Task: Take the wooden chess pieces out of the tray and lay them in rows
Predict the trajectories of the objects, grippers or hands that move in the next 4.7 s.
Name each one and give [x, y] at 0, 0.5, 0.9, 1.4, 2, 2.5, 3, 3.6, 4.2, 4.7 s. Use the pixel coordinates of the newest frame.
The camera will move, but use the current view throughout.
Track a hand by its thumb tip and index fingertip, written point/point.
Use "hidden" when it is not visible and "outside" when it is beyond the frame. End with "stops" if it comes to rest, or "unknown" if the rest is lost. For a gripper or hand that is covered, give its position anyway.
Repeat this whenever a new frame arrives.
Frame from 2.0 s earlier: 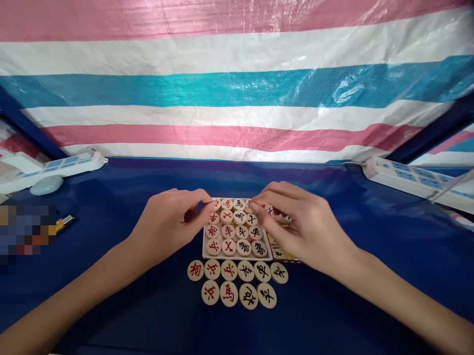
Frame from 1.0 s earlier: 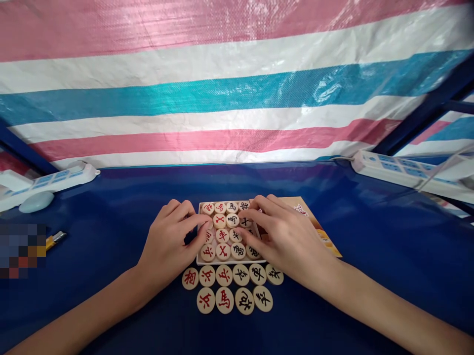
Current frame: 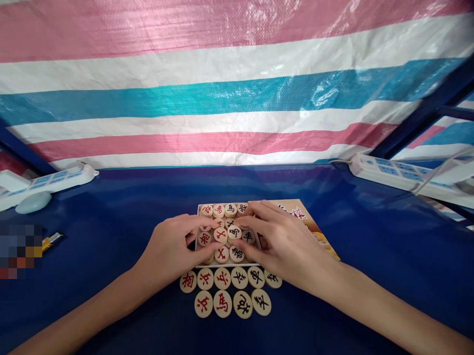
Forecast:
wooden chess piece, red 士: [221, 234] [219, 233] [219, 241] [224, 235] [222, 241] [221, 247] [222, 249] [223, 250] stops
wooden chess piece, black 馬: [234, 233] [235, 235] [236, 236] [242, 238] [241, 243] [240, 248] [240, 245] [240, 245] [239, 249] [240, 252]
left hand: [218, 243]/[217, 228] [213, 239]/[215, 225] [217, 249]/[219, 231] [222, 244]/[225, 230] [215, 252]/[226, 231] [220, 255]/[221, 241] [217, 257]/[220, 241] [220, 262]/[222, 240] [218, 259]/[220, 238] [220, 263]/[220, 243]
right hand: [240, 240]/[237, 229] [241, 244]/[236, 230] [243, 251]/[231, 227] [252, 253]/[237, 225] [250, 259]/[236, 233] [247, 262]/[238, 239] [247, 258]/[238, 237] [248, 260]/[240, 237] [246, 264]/[238, 241] [246, 268]/[239, 245]

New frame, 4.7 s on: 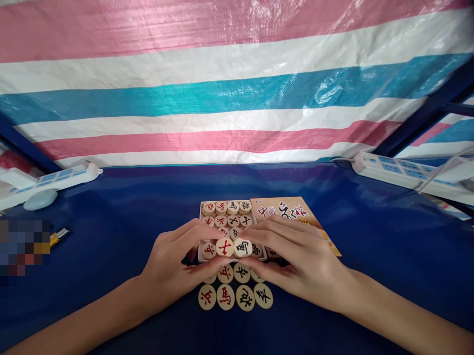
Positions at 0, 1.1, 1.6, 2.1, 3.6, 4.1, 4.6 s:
wooden chess piece, red 士: [225, 248] hidden hidden [190, 297] stops
wooden chess piece, black 馬: [243, 247] hidden hidden [282, 296] stops
wooden chess piece, red 馬: [221, 206] [221, 206] [221, 206] [221, 206] [224, 217] [223, 232] [224, 236]
wooden chess piece, black 馬: [233, 206] [233, 206] [233, 206] [233, 206] [237, 220] [237, 233] [241, 235]

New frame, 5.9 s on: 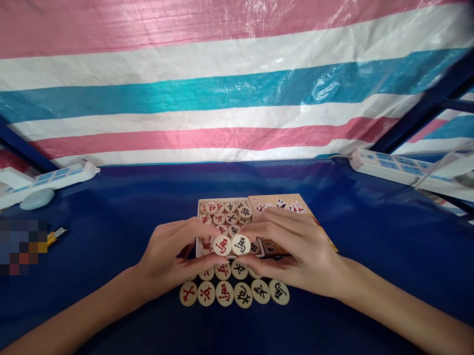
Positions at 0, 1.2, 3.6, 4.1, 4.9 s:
wooden chess piece, red 馬: [222, 246] [222, 248] [227, 323] stops
wooden chess piece, black 馬: [241, 245] [241, 249] [248, 324] stops
wooden chess piece, red 炮: [212, 207] [212, 207] [212, 207] [218, 213] [224, 231]
wooden chess piece, black 将: [244, 210] [244, 210] [244, 210] [246, 219] [238, 230]
left hand: [222, 260]/[220, 238] [223, 263]/[219, 240] [179, 273]/[185, 265] [212, 223]/[209, 216] [223, 242]/[224, 225]

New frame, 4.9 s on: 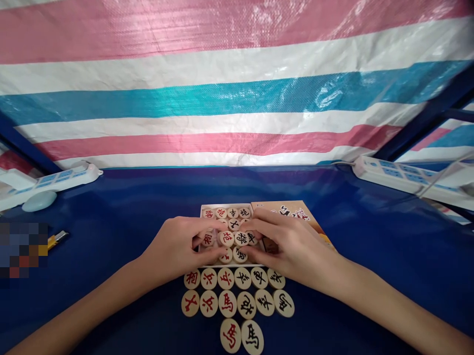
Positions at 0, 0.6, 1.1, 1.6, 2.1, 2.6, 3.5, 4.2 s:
wooden chess piece, red 炮: [227, 238] [228, 241] [228, 240] [226, 241] [225, 241] [225, 240] [225, 246] [225, 250]
wooden chess piece, black 将: [241, 238] [243, 238] [243, 240] [243, 240] [243, 241] [243, 243] [243, 249] [244, 255]
left hand: [225, 249]/[226, 231] [223, 248]/[226, 233] [224, 250]/[227, 232] [221, 251]/[221, 234] [221, 251]/[221, 232] [221, 250]/[220, 231] [223, 258]/[222, 234] [224, 263]/[223, 240]
right hand: [246, 246]/[240, 231] [248, 248]/[240, 231] [251, 249]/[238, 235] [255, 253]/[235, 229] [255, 254]/[237, 231] [254, 254]/[239, 235] [255, 260]/[238, 239] [252, 268]/[242, 246]

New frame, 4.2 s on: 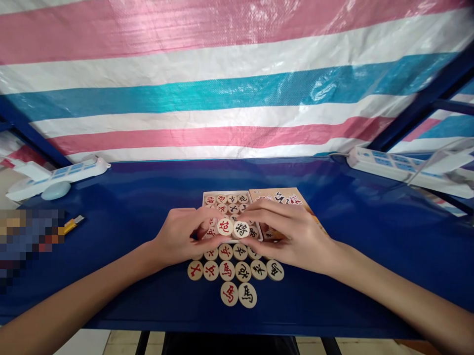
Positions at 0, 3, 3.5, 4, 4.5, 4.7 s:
wooden chess piece, red 炮: [225, 227] hidden hidden [212, 292] stops
wooden chess piece, black 将: [241, 229] hidden hidden [266, 291] stops

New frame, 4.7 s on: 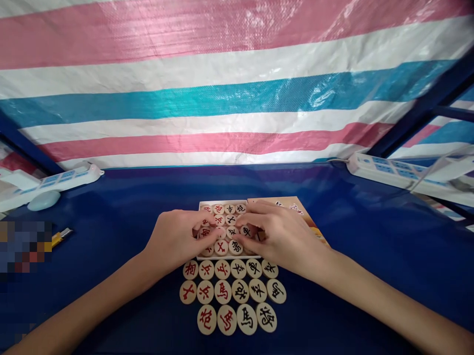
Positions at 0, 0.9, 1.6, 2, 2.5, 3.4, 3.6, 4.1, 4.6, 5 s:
wooden chess piece, red 車: [221, 233] [220, 233] [221, 230] [220, 223] [220, 221] [221, 220] [221, 221] [222, 244] stops
wooden chess piece, black 卒: [233, 233] [233, 233] [234, 228] [235, 220] [235, 222] [234, 221] [235, 225] [238, 237] [240, 242] [240, 242]
left hand: [221, 230]/[213, 229] [224, 233]/[217, 231] [223, 231]/[217, 227] [227, 234]/[224, 221] [225, 232]/[218, 230] [218, 228]/[219, 215] [215, 229]/[219, 214] [213, 252]/[222, 233] [213, 254]/[224, 238] [215, 255]/[223, 238]
right hand: [241, 234]/[239, 229] [236, 233]/[244, 235] [239, 230]/[243, 229] [242, 223]/[243, 214] [239, 228]/[237, 217] [241, 228]/[235, 216] [241, 236]/[234, 217] [243, 251]/[235, 231] [247, 255]/[237, 234] [247, 253]/[239, 234]

